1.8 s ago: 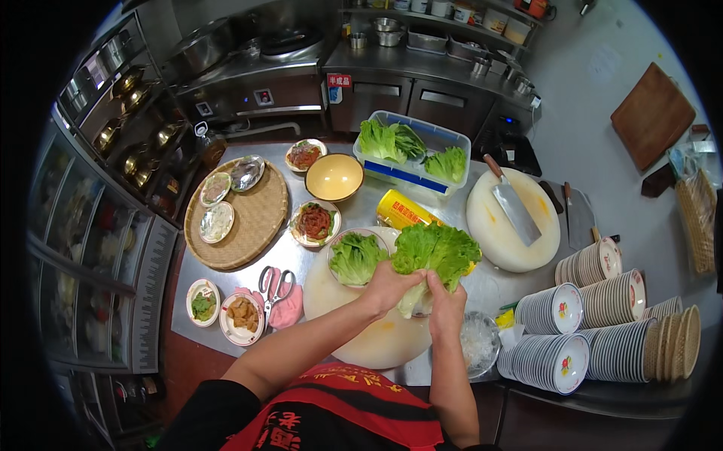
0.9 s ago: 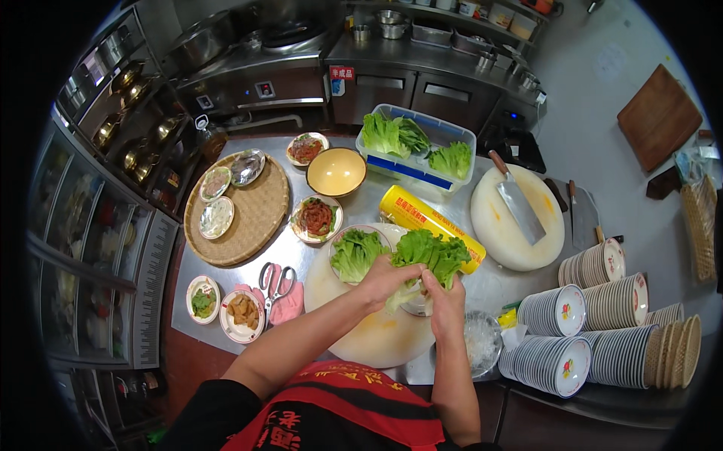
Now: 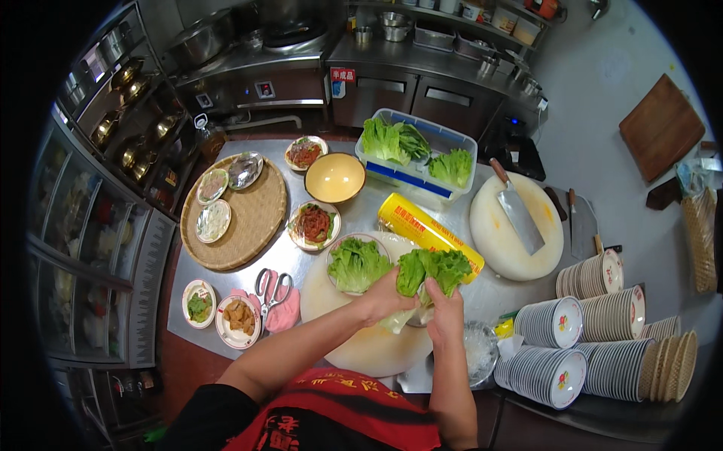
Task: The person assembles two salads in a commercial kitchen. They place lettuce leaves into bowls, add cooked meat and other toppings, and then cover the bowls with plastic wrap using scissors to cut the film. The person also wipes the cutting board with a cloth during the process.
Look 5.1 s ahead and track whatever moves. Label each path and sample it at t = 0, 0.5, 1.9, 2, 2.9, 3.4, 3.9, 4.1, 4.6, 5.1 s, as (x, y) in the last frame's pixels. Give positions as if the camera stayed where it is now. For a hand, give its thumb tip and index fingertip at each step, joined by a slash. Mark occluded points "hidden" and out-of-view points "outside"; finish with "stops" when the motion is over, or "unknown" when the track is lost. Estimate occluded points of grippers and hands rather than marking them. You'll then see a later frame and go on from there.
bunch of green lettuce leaves: (413, 277) (387, 258) (430, 271) (427, 271) (421, 287) stops
green lettuce leaf: (450, 271) (453, 168) stops
left hand: (421, 302)/(425, 273) (394, 283)/(398, 263) (417, 266)/(422, 263) (415, 269)/(421, 265) (404, 289)/(399, 276) (399, 295)/(396, 275) (403, 305)/(397, 297) (407, 312)/(400, 300) (400, 310)/(401, 308) (397, 305)/(398, 298)
right hand: (431, 279)/(433, 270) (448, 176)/(448, 177) (444, 295)/(439, 276) (440, 293)/(449, 272) (425, 303)/(438, 296) (419, 307)/(438, 294) (414, 310)/(432, 298) (414, 310)/(434, 297) (443, 309)/(462, 288) (415, 307)/(416, 291)

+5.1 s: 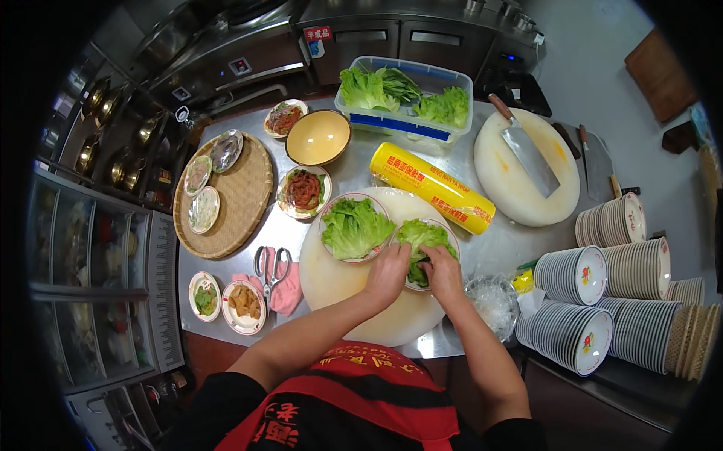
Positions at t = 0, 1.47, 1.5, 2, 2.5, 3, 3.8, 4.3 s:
white plate with red pattern: (244, 308) (244, 308) (244, 308) (244, 308) (244, 308) (250, 308) (370, 304) (367, 302)
pile of sliced fried meat: (244, 301) (244, 301) (244, 301) (244, 301) (244, 301) (249, 303) (364, 303) (368, 304)
left hand: (404, 265)/(405, 257) (408, 262)/(416, 250) (408, 262)/(416, 250) (402, 254)/(406, 247) (263, 346)/(259, 338) (251, 327)/(248, 320) (347, 313)/(345, 301) (339, 308)/(335, 289)
right hand: (425, 265)/(423, 247) (430, 261)/(427, 251) (430, 261)/(427, 251) (430, 266)/(427, 257) (355, 303)/(345, 296) (257, 302)/(249, 292) (380, 296)/(378, 288) (424, 257)/(420, 236)

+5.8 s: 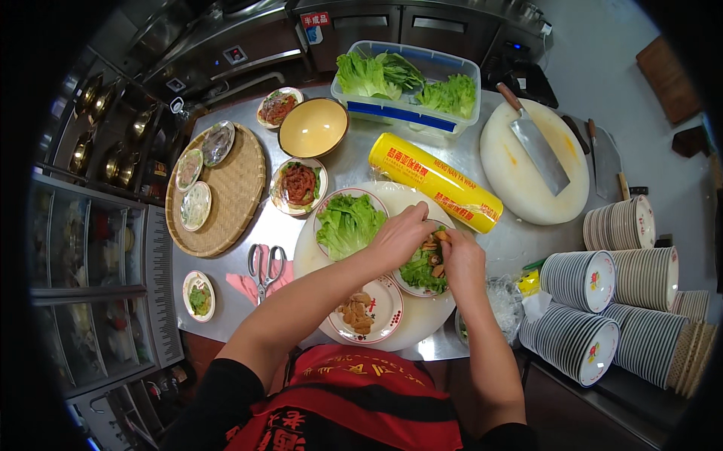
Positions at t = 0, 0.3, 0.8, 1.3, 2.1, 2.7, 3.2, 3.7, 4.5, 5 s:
pile of sliced fried meat: (437, 250) (436, 251) (437, 251) (430, 241) (434, 249) (428, 239) (425, 242) (430, 243) (423, 243) (424, 254)
left hand: (426, 238)/(428, 231) (427, 230)/(425, 226) (425, 251)/(425, 242) (411, 249)/(417, 238) (344, 311)/(351, 295) (413, 236)/(414, 226) (408, 241)/(411, 232) (387, 254)/(391, 245) (400, 253)/(401, 246) (347, 304)/(354, 296)
right hand: (448, 243)/(449, 235) (453, 245)/(459, 233) (451, 256)/(449, 246) (440, 264)/(440, 256) (367, 304)/(367, 297) (422, 255)/(432, 254) (424, 258)/(434, 255) (407, 257)/(411, 247) (422, 259)/(426, 258) (366, 324)/(364, 311)

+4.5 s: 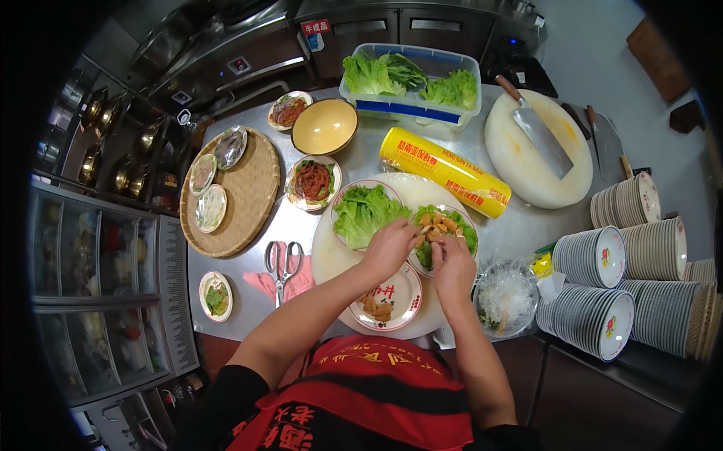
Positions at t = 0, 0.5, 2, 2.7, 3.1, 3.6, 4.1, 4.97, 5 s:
left hand: (415, 240)/(416, 234) (365, 293)/(372, 285) (367, 311)/(373, 302) (367, 301)/(371, 293) (374, 308)/(377, 296) (382, 303)/(383, 296) (436, 272)/(438, 258) (386, 317)/(388, 309) (383, 320)/(385, 312)
right hand: (437, 245)/(440, 243) (385, 313)/(383, 300) (397, 295)/(397, 287) (449, 256)/(453, 251) (438, 274)/(435, 269) (434, 298)/(436, 284) (467, 257)/(470, 255) (466, 274)/(466, 268) (464, 278)/(465, 271)

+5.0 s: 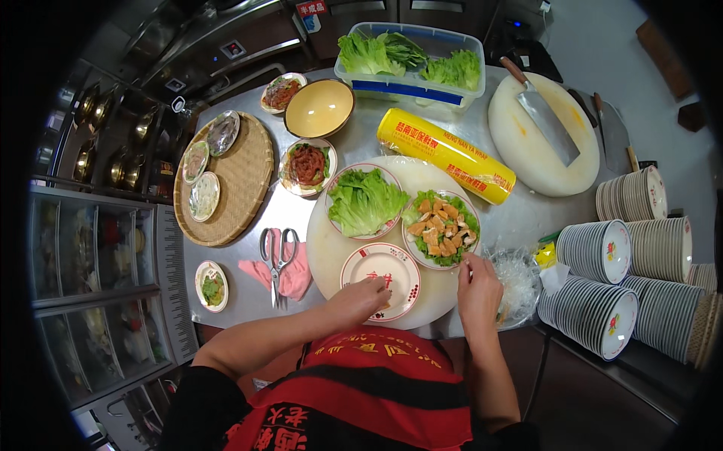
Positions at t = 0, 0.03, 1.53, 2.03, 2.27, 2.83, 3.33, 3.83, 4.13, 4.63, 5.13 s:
white plate with red pattern: (380, 282) (380, 282) (380, 282) (380, 282) (385, 279) (287, 286) (261, 291) (245, 292) (245, 292) (245, 292) hidden
left hand: (383, 306)/(386, 298) (381, 309)/(383, 301) (417, 226)/(424, 207) (343, 229)/(345, 212) (299, 301)/(298, 289) (240, 370)/(239, 362) (187, 326)/(186, 318) (157, 279)/(159, 276) (149, 230)/(151, 230) (188, 93)/(193, 88) (296, 30)/(301, 30)
right hand: (466, 263)/(467, 256) (465, 268)/(465, 260) (471, 241)/(472, 230) (451, 265)/(451, 247) (423, 284)/(430, 265) (313, 293)/(315, 286) (279, 282)/(286, 267) (130, 245)/(123, 237) (137, 195)/(137, 188) (213, 82)/(220, 81) (344, 34)/(340, 35)

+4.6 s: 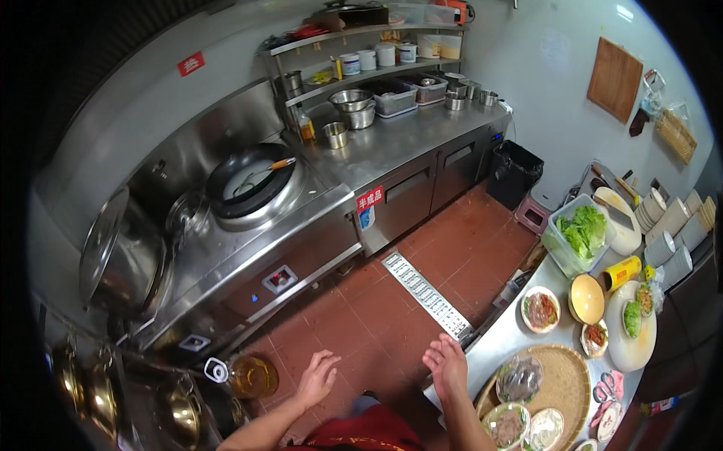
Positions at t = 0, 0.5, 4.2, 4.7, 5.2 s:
stainless steel fridge door: (459, 167) (459, 167) hidden (502, 161) (506, 120)
handful of golden fried meat: hidden hidden hidden (460, 165) (505, 135)
left hand: (332, 373)/(336, 362) (395, 232)/(401, 231) (420, 163)/(417, 162) (461, 162)/(461, 163) (504, 132)/(505, 135)
right hand: (444, 342)/(441, 337) (476, 225)/(466, 226) unknown

